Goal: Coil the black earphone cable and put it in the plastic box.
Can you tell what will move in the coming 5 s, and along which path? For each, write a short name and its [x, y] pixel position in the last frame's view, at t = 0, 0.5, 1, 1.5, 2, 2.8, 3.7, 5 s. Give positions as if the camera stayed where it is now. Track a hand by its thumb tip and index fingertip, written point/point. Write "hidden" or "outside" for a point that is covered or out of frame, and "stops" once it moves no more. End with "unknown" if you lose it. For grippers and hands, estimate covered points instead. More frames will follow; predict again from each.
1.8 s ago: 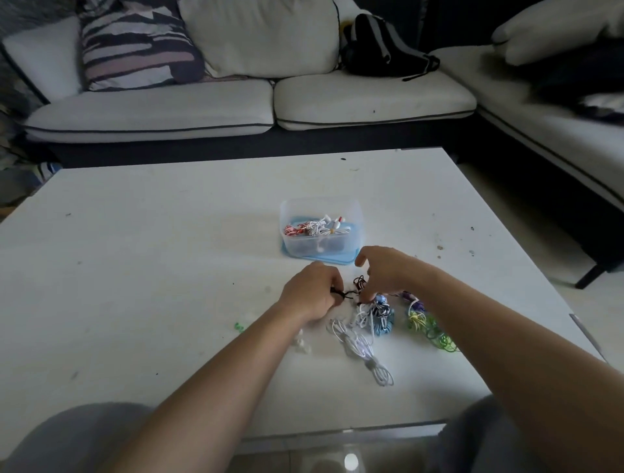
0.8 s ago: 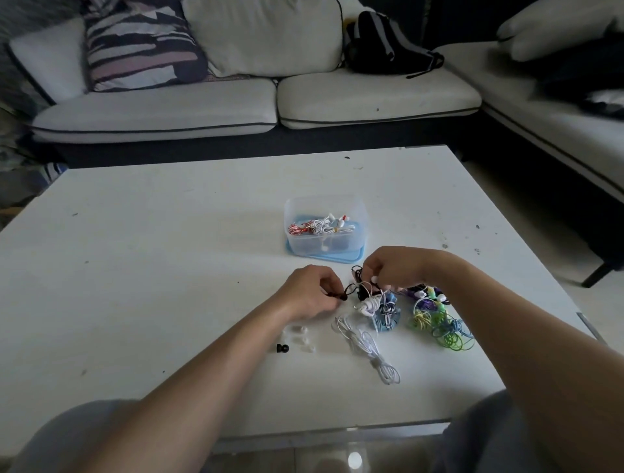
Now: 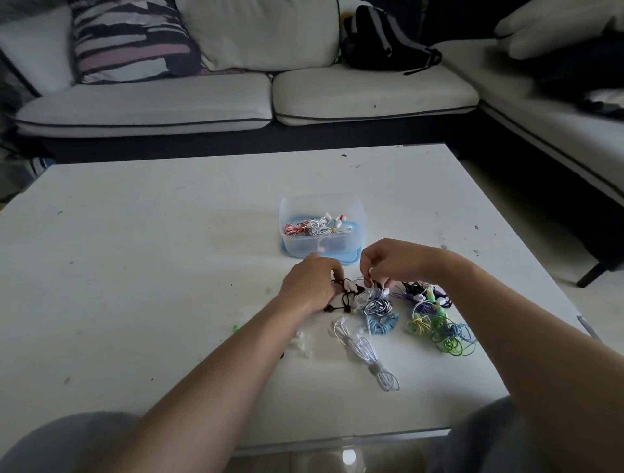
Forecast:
black earphones: [347, 293] [332, 260] [314, 257] [310, 262] [321, 241] [320, 236] stops
black ear tip: hidden [270, 317] [270, 317] [270, 317] [271, 317] hidden [286, 249] [282, 248]
tangled white earphones: [369, 295] [368, 304] [356, 309] stops
left hand: [337, 286]/[343, 279] [313, 254]/[313, 253] [304, 249]/[303, 246] [307, 250]/[305, 240] [266, 313]/[268, 312] [261, 306]/[273, 300] [285, 264]/[282, 246] [279, 253]/[281, 242]
right hand: [380, 278]/[368, 282] [380, 281]/[368, 288] [298, 280]/[303, 287] [294, 289]/[286, 282] [306, 264]/[299, 254] [302, 258]/[298, 247] [301, 250]/[295, 241] [300, 252]/[294, 243]

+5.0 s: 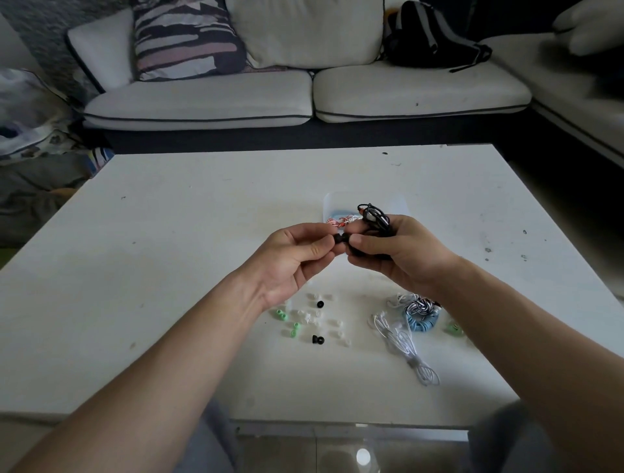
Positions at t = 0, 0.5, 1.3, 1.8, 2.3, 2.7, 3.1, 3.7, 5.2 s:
black earphones: [374, 225] [374, 228] [374, 230] [374, 234] [374, 231] [373, 230] [368, 239] [368, 236] [377, 228]
black ear tip: [337, 238] [339, 244] [340, 247] [342, 252] [342, 246] [338, 240] [339, 238] [319, 246] [348, 269]
left hand: [333, 243]/[336, 232] [335, 249]/[344, 236] [338, 250]/[345, 239] [340, 255]/[348, 244] [339, 248]/[344, 238] [357, 249]/[344, 245] [346, 252]/[341, 247] [338, 250]/[329, 244] [318, 284]/[327, 283]
right hand: [352, 243]/[346, 234] [353, 248]/[348, 237] [355, 250]/[348, 240] [352, 254]/[348, 244] [352, 249]/[348, 238] [346, 243]/[348, 236] [346, 242]/[342, 233] [351, 250]/[351, 235] [359, 233]/[358, 227]

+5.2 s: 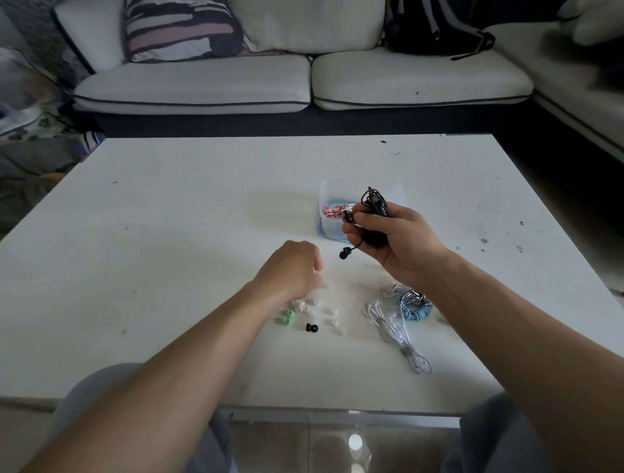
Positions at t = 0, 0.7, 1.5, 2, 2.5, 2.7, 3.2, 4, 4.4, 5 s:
black earphones: [373, 215] [359, 220] [358, 220] [359, 234] [359, 239] [360, 242] [357, 248] [359, 242] [363, 233] [367, 244]
black ear tip: [343, 256] [335, 263] [336, 264] [343, 285] [346, 288] [349, 291] [351, 295] [353, 289] [348, 281] [360, 297]
black ear tip: hidden [318, 220] [324, 225] [325, 242] [327, 250] [329, 256] [329, 266] [332, 258] [329, 243] [338, 263]
left hand: [313, 272]/[322, 271] [319, 230]/[316, 215] [319, 230]/[324, 216] [324, 247]/[326, 235] [326, 253]/[327, 244] [324, 260]/[327, 248] [326, 270]/[328, 258] [328, 263]/[330, 252] [327, 247]/[330, 237] [337, 265]/[341, 257]
right hand: [355, 220]/[354, 213] [343, 229]/[336, 223] [341, 231]/[333, 225] [342, 243]/[332, 242] [341, 248]/[335, 248] [343, 254]/[336, 252] [343, 264]/[337, 263] [344, 256]/[339, 254] [344, 242]/[338, 241] [347, 264]/[349, 261]

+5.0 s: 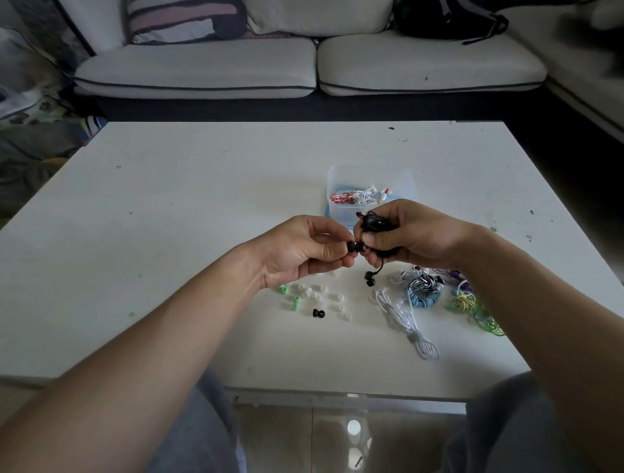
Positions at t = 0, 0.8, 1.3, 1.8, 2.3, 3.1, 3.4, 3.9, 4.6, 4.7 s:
black earphones: [378, 229] [376, 219] [377, 210] [381, 212] [382, 198] [383, 201] [381, 203] [380, 209] [386, 212] [386, 212]
black ear tip: [371, 282] [363, 269] [359, 263] [366, 263] [359, 250] [362, 254] [367, 257] [371, 259] [375, 271] [376, 271]
black ear tip: [351, 247] [348, 234] [346, 223] [354, 232] [351, 211] [347, 212] [350, 217] [351, 224] [357, 230] [358, 230]
left hand: [348, 250]/[352, 242] [342, 238]/[346, 228] [341, 229]/[343, 218] [349, 237]/[353, 229] [343, 215]/[347, 205] [341, 219]/[345, 205] [342, 222]/[346, 209] [341, 227]/[349, 217] [353, 234]/[355, 224] [354, 233]/[358, 223]
right hand: [358, 249]/[360, 246] [353, 229]/[353, 233] [355, 219]/[356, 223] [359, 222]/[359, 223] [363, 208]/[359, 204] [364, 215]/[357, 207] [363, 219]/[356, 210] [363, 225]/[357, 219] [372, 228]/[360, 227] [372, 228]/[359, 228]

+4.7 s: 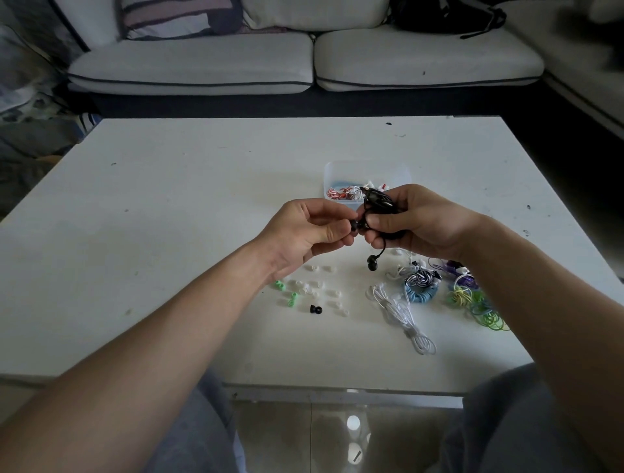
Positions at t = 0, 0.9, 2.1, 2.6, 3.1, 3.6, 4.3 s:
black earphones: [382, 207] [382, 208] [397, 186] [396, 180] [393, 183] [389, 200] [389, 215]
black ear tip: [372, 266] [372, 266] [358, 240] [363, 242] [367, 246] [375, 269] [385, 282]
black ear tip: [354, 225] [354, 227] [349, 193] [350, 192] [351, 197] [354, 222] [360, 239]
left hand: [350, 228]/[354, 218] [352, 229]/[359, 223] [342, 203]/[355, 183] [343, 202]/[355, 180] [344, 209]/[357, 189] [350, 232]/[361, 214] [357, 250]/[367, 233]
right hand: [369, 223]/[355, 223] [365, 228]/[357, 225] [376, 205]/[365, 190] [371, 202]/[366, 185] [371, 205]/[363, 192] [374, 224]/[361, 219] [375, 244]/[365, 238]

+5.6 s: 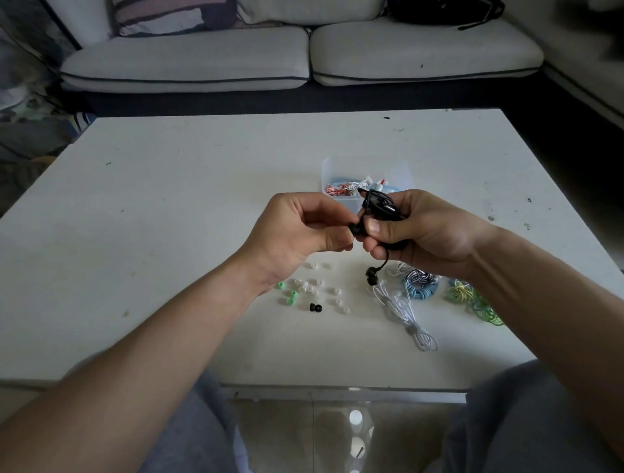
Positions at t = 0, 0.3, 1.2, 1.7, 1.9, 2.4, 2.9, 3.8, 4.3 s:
black earphones: [383, 212] [382, 212] [383, 234] [377, 225] [376, 220] [385, 198] [378, 205] [384, 193] [391, 194]
black ear tip: [372, 280] [369, 278] [396, 297] [378, 294] [372, 291] [368, 259] [370, 266] [353, 238] [344, 224]
black ear tip: [355, 229] [352, 228] [364, 260] [356, 243] [353, 236] [355, 208] [355, 216] [358, 189] [363, 196]
left hand: [346, 241]/[352, 224] [346, 241]/[347, 222] [363, 269]/[367, 250] [355, 254]/[352, 235] [354, 245]/[351, 228] [348, 215]/[351, 197] [351, 221]/[354, 207] [363, 235]/[371, 235] [348, 238]/[347, 217]
right hand: [364, 231]/[357, 230] [362, 230]/[358, 228] [374, 262]/[365, 259] [362, 242]/[358, 245] [359, 235]/[353, 236] [365, 208]/[359, 205] [356, 217]/[353, 215] [364, 189]/[358, 189] [365, 192]/[366, 184]

